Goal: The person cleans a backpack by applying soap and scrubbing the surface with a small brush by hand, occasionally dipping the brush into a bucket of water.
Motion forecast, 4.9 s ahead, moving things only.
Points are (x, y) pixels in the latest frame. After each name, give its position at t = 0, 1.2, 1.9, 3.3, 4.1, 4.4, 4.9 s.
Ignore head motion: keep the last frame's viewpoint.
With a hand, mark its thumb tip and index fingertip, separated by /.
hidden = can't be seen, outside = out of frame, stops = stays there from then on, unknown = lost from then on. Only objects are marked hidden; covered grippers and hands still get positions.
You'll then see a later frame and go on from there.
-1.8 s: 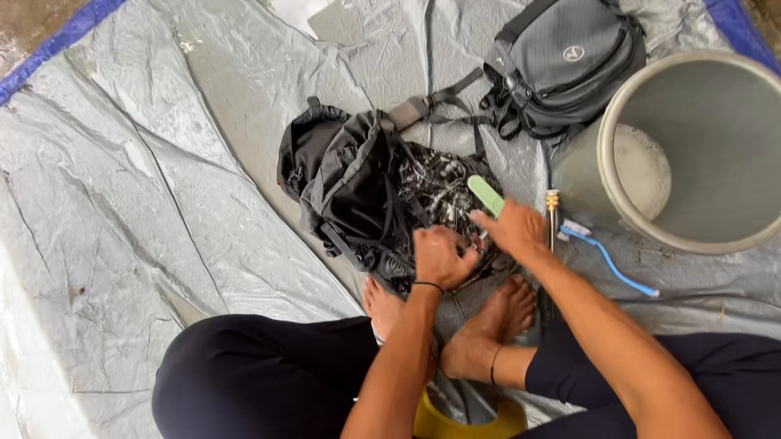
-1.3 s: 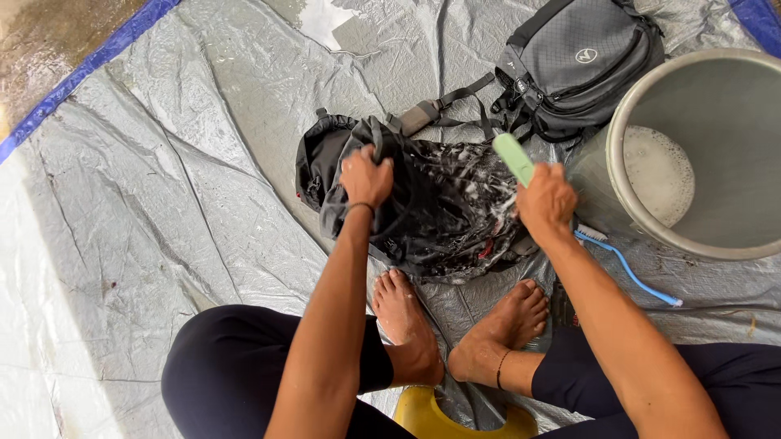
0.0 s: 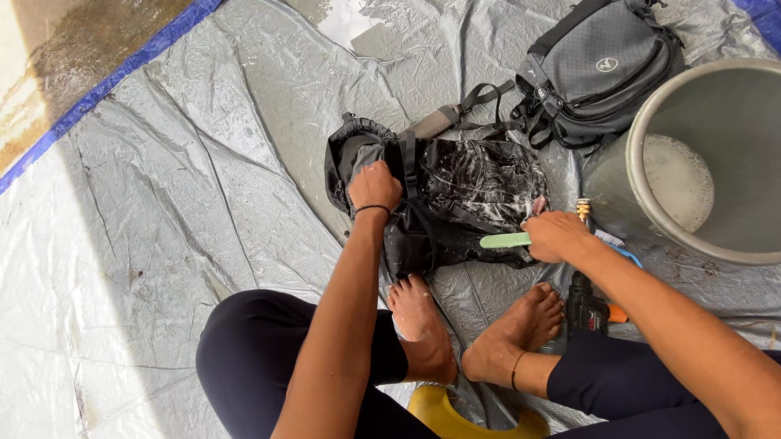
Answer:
light green scrub brush: (508, 240) (437, 166) (445, 171) (445, 184) (434, 182) (438, 178) (448, 190)
left hand: (388, 185)/(386, 185) (417, 200)/(426, 175) (430, 195)/(424, 182) (430, 202)/(420, 198) (419, 192)/(417, 196) (414, 187)/(422, 194) (413, 153)/(415, 164)
right hand: (535, 252)/(539, 250) (425, 184)/(431, 188) (428, 181)/(425, 190) (433, 208)/(427, 204) (417, 203)/(422, 214) (420, 202)/(426, 211) (430, 219)/(430, 215)

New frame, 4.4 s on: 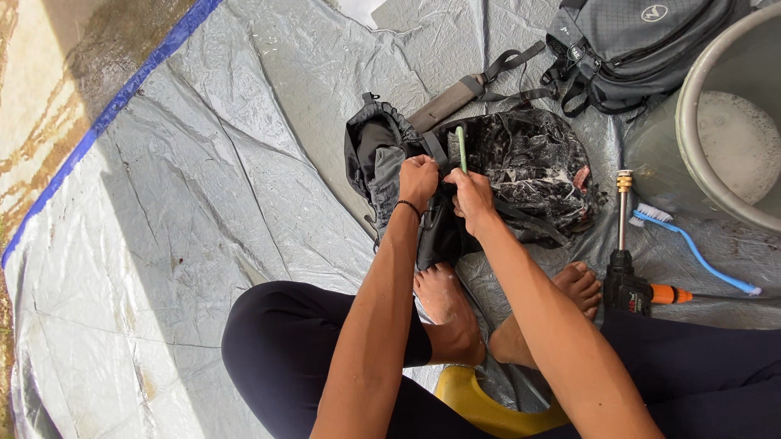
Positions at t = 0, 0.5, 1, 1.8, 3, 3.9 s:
black soapy backpack: (466, 180) (467, 182) (463, 178) (481, 177) stops
light green scrub brush: (461, 151) (473, 163) (469, 162) (559, 166) outside (730, 163)
left hand: (437, 162)/(445, 169) (433, 125)/(437, 138) (427, 131)/(428, 127) (446, 155)/(413, 119) (483, 216)/(456, 159) (481, 215)/(450, 156)
right hand: (443, 177)/(450, 187) (454, 195)/(454, 191) (459, 181)/(460, 183) (547, 183)/(539, 201) (770, 60)/(771, 31) (686, 154)/(682, 162)

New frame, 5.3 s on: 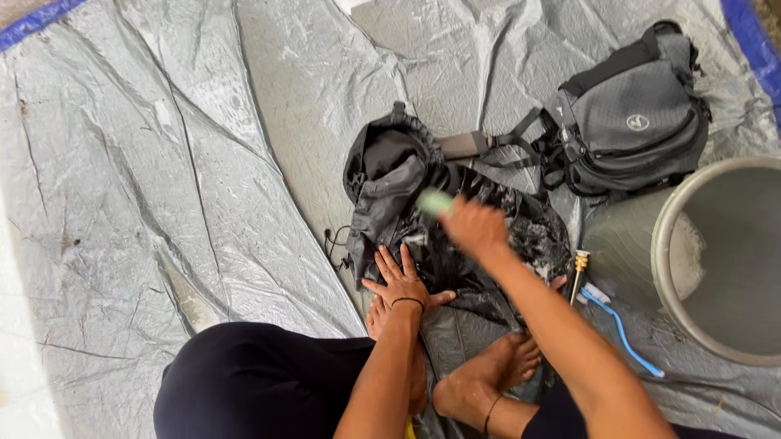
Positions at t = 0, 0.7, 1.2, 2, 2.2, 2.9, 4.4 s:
light green scrub brush: (439, 204) (434, 197) (462, 181) (438, 165) (438, 221) (405, 242) (474, 291)
right hand: (439, 229)/(459, 219) (435, 225)/(460, 220) (448, 206)/(474, 218) (429, 181)/(453, 191) (441, 223)/(464, 208) (405, 246)/(433, 241) (478, 302)/(501, 312)

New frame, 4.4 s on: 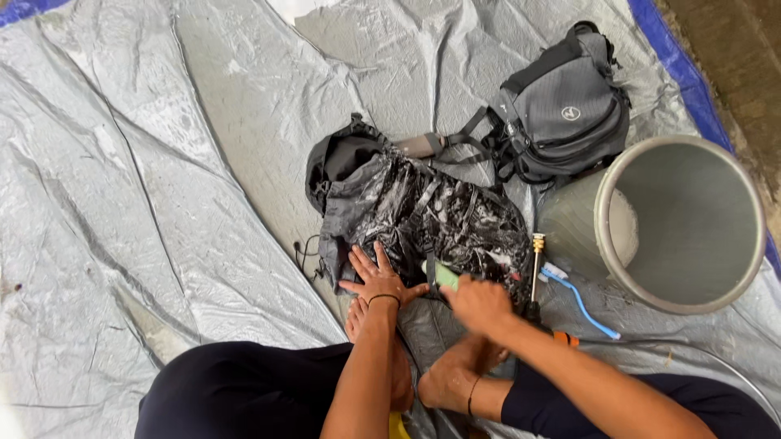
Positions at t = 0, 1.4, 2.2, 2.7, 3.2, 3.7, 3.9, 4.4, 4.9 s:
light green scrub brush: (444, 277) (451, 201) (470, 180) (401, 208) (393, 225) (417, 251) (471, 194) (379, 238) (375, 217)
right hand: (449, 287)/(472, 294) (440, 238)/(461, 244) (453, 199)/(475, 213) (405, 222)/(425, 227) (402, 245)/(422, 242) (423, 261)/(447, 254) (457, 225)/(481, 236) (389, 248)/(412, 243) (390, 238)/(414, 229)

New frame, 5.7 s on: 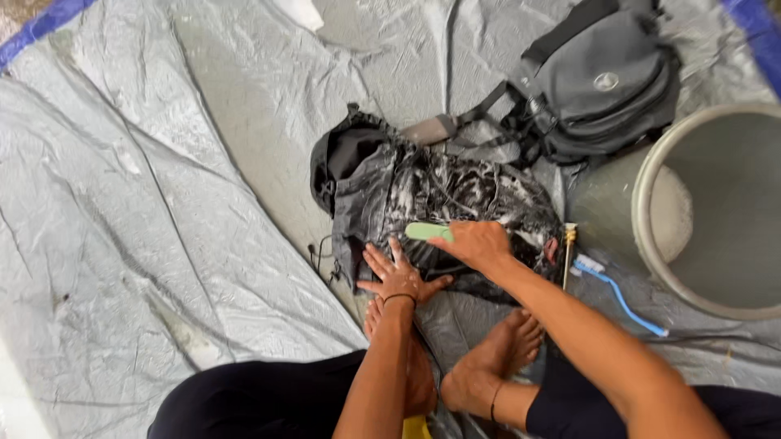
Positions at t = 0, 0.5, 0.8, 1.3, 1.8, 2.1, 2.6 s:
light green scrub brush: (431, 232) (459, 224) (510, 246) (476, 240) (442, 233) (465, 249) (472, 233)
left hand: (456, 283)/(393, 239) (442, 279)/(396, 235) (447, 284)/(396, 235) (445, 246)/(428, 262) (435, 259)/(424, 269) (447, 267)/(412, 239) (454, 254)/(441, 243)
right hand: (433, 252)/(460, 247) (446, 246)/(469, 251) (491, 256)/(497, 270) (464, 258)/(475, 270) (443, 254)/(460, 262) (468, 265)/(487, 265) (469, 257)/(492, 256)

